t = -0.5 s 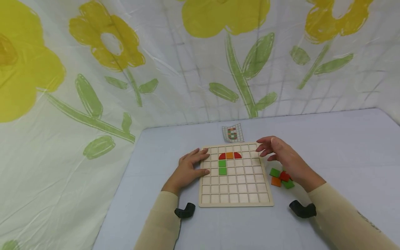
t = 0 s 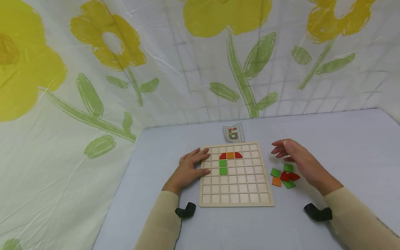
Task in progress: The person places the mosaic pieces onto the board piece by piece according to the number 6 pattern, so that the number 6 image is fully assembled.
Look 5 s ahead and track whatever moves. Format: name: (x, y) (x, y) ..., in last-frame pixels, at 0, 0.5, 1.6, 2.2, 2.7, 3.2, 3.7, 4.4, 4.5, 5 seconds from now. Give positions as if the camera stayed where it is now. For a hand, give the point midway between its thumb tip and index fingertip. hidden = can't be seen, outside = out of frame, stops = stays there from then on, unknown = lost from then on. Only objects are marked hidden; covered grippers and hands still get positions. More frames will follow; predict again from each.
green square tile: (276, 173) (276, 173) (276, 173) (277, 170) (277, 165) (277, 163) (272, 166) (268, 168) (267, 169) (261, 171)
right hand: (276, 145) (276, 155) (268, 174) (269, 172) (270, 167) (270, 165) (267, 165) (262, 167) (262, 167) (257, 171)

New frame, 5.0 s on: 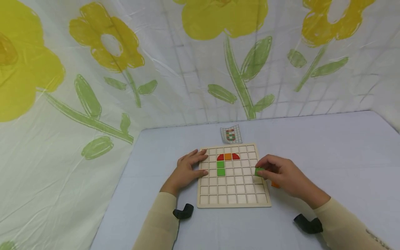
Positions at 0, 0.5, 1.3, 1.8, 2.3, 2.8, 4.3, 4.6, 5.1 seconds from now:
green square tile: (258, 172) (250, 177) (230, 172) (223, 170) (221, 176) (222, 180) stops
right hand: (254, 172) (246, 177) (225, 173) (218, 168) (219, 174) (221, 177) (217, 173) (219, 169) (222, 161)

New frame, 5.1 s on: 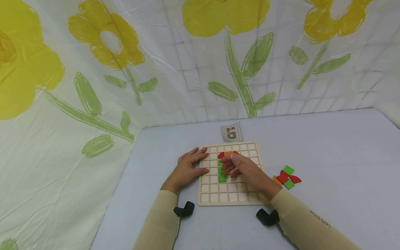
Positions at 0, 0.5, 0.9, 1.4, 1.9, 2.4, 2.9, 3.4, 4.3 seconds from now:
right hand: (223, 159) (227, 153) (236, 144) (247, 140) (257, 141) (268, 145) (278, 150) (275, 161) (273, 174)

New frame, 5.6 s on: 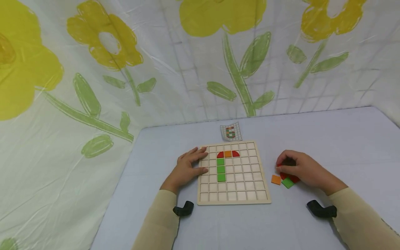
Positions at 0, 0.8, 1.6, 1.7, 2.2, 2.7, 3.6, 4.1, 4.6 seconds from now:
red quarter-circle tile: (279, 169) (276, 161) (266, 164) (264, 164) (256, 169) (249, 175) (227, 177) (219, 179) (219, 184)
right hand: (274, 167) (274, 161) (265, 164) (264, 165) (255, 170) (249, 176) (225, 177) (217, 178) (217, 183)

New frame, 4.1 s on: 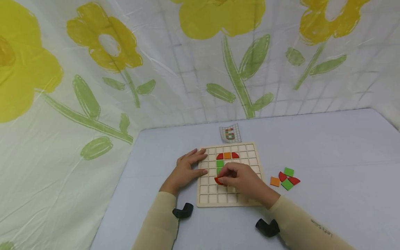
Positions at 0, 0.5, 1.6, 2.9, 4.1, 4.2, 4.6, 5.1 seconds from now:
right hand: (216, 180) (217, 185) (218, 185) (218, 177) (226, 158) (227, 157) (233, 153) (246, 149)

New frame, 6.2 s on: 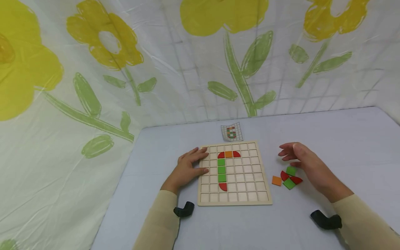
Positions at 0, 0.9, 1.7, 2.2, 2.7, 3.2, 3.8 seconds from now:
right hand: (284, 148) (285, 164) (286, 170) (285, 170) (286, 168) (287, 164) (288, 164)

